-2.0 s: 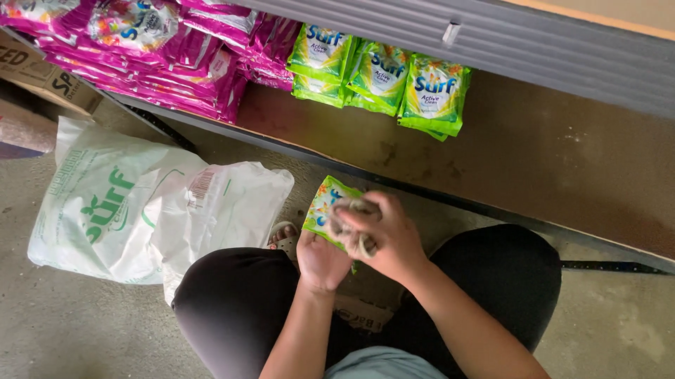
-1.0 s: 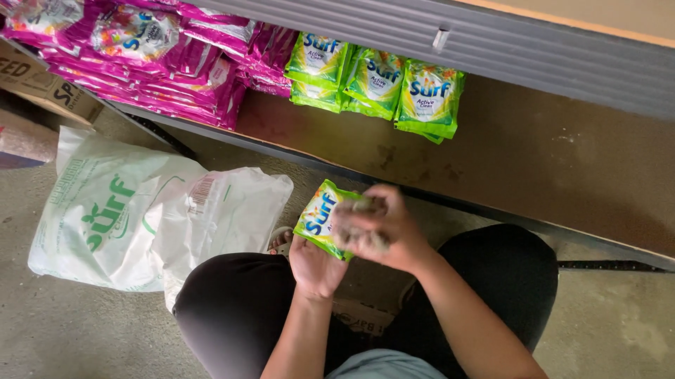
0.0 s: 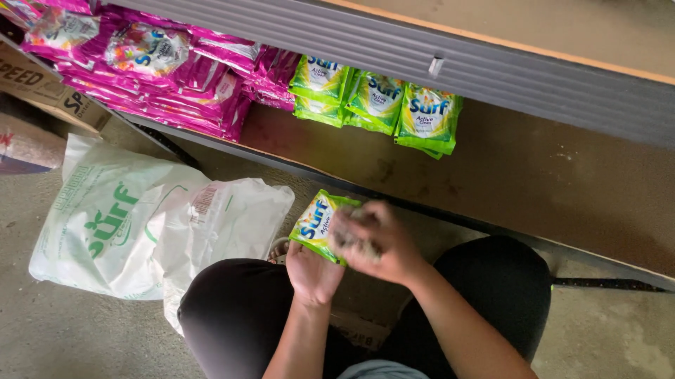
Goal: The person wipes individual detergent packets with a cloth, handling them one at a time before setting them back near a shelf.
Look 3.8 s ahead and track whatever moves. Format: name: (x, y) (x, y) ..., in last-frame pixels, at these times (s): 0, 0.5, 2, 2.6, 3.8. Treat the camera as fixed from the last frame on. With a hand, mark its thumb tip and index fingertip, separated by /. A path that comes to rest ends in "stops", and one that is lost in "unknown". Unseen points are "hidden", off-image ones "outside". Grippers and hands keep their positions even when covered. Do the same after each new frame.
green Surf detergent packet: (323, 224) (329, 222) (330, 236) (329, 234) (338, 241)
beige wiping cloth: (354, 235) (352, 233) (400, 231) (360, 228) (366, 225)
left hand: (300, 228)/(324, 208) (317, 230)/(339, 209) (324, 244)/(335, 210) (337, 231)/(350, 199) (331, 237)/(349, 211)
right hand: (343, 255)/(339, 219) (345, 254)/(340, 214) (384, 205)/(384, 200) (337, 240)/(346, 208) (353, 233)/(353, 201)

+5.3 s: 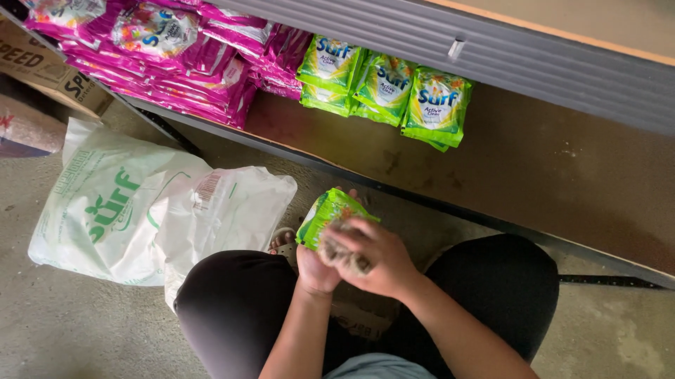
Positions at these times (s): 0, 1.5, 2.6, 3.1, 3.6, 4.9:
green Surf detergent packet: (330, 218) (331, 223) (342, 228) (333, 212) (333, 216) (336, 222)
beige wiping cloth: (345, 248) (358, 238) (372, 224) (354, 235) (361, 230) (385, 224)
left hand: (325, 224)/(354, 208) (316, 220)/(344, 195) (329, 216)/(360, 197) (323, 225)/(350, 204) (315, 221)/(345, 198) (306, 219)/(336, 202)
right hand: (338, 263)/(331, 232) (352, 256)/(347, 221) (358, 235)/(357, 207) (343, 256)/(342, 219) (353, 253)/(348, 214) (368, 222)/(374, 204)

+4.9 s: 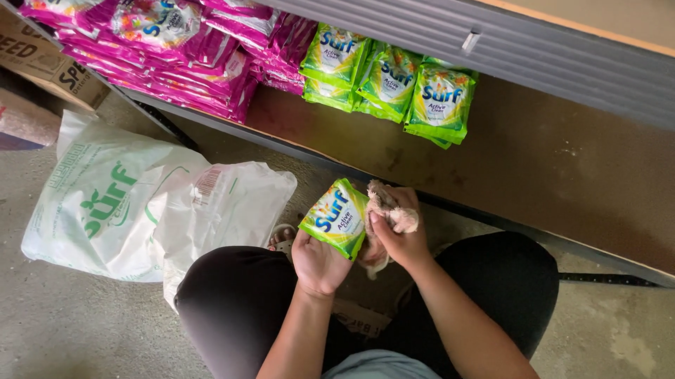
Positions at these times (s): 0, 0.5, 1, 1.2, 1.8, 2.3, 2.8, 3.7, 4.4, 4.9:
green Surf detergent packet: (336, 217) (339, 220) (349, 237) (345, 237) (332, 225) (342, 230) (346, 222) (345, 216) (351, 224) (339, 219)
beige wiping cloth: (386, 219) (378, 218) (412, 230) (410, 240) (403, 243) (406, 233) (382, 225) (372, 228) (385, 212) (369, 223)
left hand: (306, 213)/(337, 196) (327, 218)/(355, 201) (312, 229)/(344, 219) (316, 225)/(349, 216) (304, 222)/(327, 203) (315, 229)/(335, 222) (356, 257)/(362, 237) (308, 226)/(356, 201) (310, 232)/(359, 210) (292, 231)/(345, 201)
right hand: (369, 217)/(375, 199) (365, 224)/(369, 199) (403, 212)/(385, 194) (387, 242)/(390, 243) (389, 229)/(376, 211) (398, 204)/(394, 200) (363, 240)/(364, 206) (363, 247)/(356, 214) (370, 221)/(375, 190) (360, 240)/(359, 207)

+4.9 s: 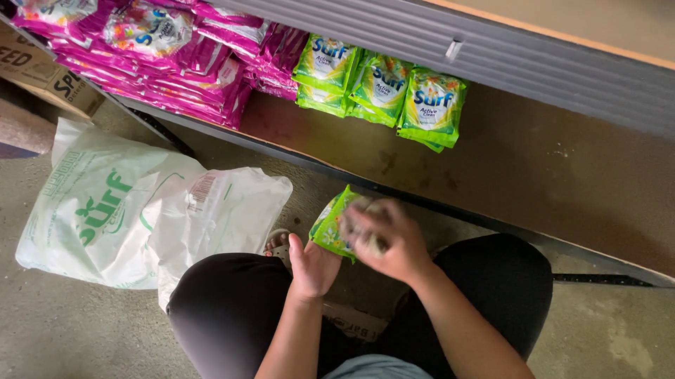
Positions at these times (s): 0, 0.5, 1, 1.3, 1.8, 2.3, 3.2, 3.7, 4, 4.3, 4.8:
green Surf detergent packet: (334, 223) (333, 216) (344, 237) (337, 227) (339, 223) (338, 226) (332, 213) (334, 219) stops
beige wiping cloth: (364, 227) (351, 245) (385, 230) (382, 233) (381, 228) (405, 245) (351, 241) (355, 239) (358, 245) (353, 246) (359, 245)
left hand: (287, 236)/(340, 206) (291, 240)/(334, 213) (325, 260)/(349, 218) (294, 253)/(328, 211) (333, 232)/(343, 207) (300, 222)/(322, 203) (294, 222)/(341, 206) (287, 228)/(344, 204) (271, 226)/(332, 198) (284, 225)/(340, 205) (276, 220)/(336, 198)
right hand: (355, 244)/(353, 211) (343, 254)/(335, 231) (366, 227)/(368, 198) (363, 229)/(368, 210) (357, 223)/(367, 197) (386, 225)/(382, 225) (342, 255)/(337, 227) (346, 252)/(339, 227) (351, 260)/(344, 234) (351, 261)/(342, 232) (351, 267)/(345, 231)

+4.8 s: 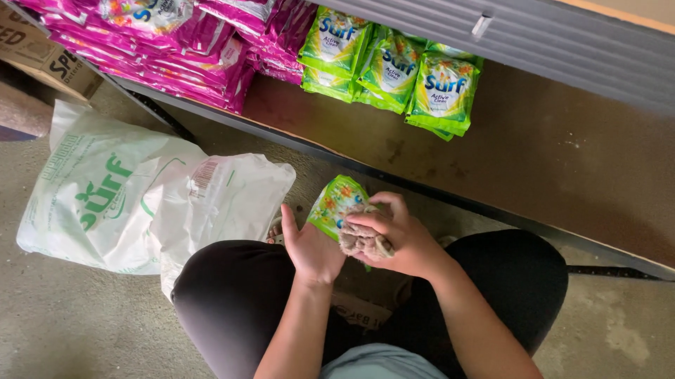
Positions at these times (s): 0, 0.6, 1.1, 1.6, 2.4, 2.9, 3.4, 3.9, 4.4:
green Surf detergent packet: (337, 207) (343, 218) (354, 218) (349, 216) (369, 216) (363, 229) (359, 221) (348, 215) (358, 204)
beige wiping cloth: (365, 234) (405, 230) (401, 229) (422, 229) (417, 229) (410, 232) (400, 210) (372, 218) (365, 228)
green Surf detergent packet: hidden hidden hidden (370, 248) (321, 222) stops
left hand: (281, 207)/(342, 186) (325, 254)/(333, 196) (346, 254)/(364, 210) (323, 260)/(343, 194) (359, 228)/(374, 218) (357, 259)/(374, 227) (373, 259)/(367, 264) (351, 246)/(367, 224) (344, 223)/(375, 234)
right hand: (356, 256)/(351, 219) (387, 222)/(382, 189) (375, 243)/(380, 244) (431, 185)/(427, 191) (411, 201)/(400, 170) (392, 224)/(387, 189) (384, 208)/(385, 187) (357, 224)/(359, 206) (354, 237)/(349, 211)

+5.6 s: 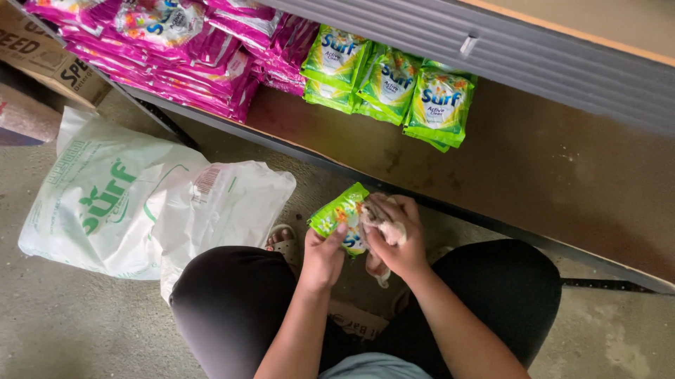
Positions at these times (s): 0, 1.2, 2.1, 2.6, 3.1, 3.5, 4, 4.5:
green Surf detergent packet: (342, 219) (364, 206) (353, 215) (345, 209) (345, 208) (355, 215) (370, 233) (363, 223)
beige wiping cloth: (381, 230) (365, 240) (375, 262) (408, 223) (374, 234) (423, 222) (417, 228) (398, 229)
left hand: (342, 228)/(345, 212) (353, 274)/(375, 223) (298, 217)/(343, 195) (322, 215)/(335, 201) (336, 215)/(338, 203) (346, 221)/(345, 206) (372, 242)/(378, 242) (363, 251)/(374, 238)
right hand: (363, 227)/(368, 203) (360, 252)/(350, 229) (371, 275)/(362, 261) (405, 244)/(398, 217) (359, 247)/(360, 225) (409, 215)/(419, 190) (401, 227)/(411, 200) (379, 243)/(387, 222)

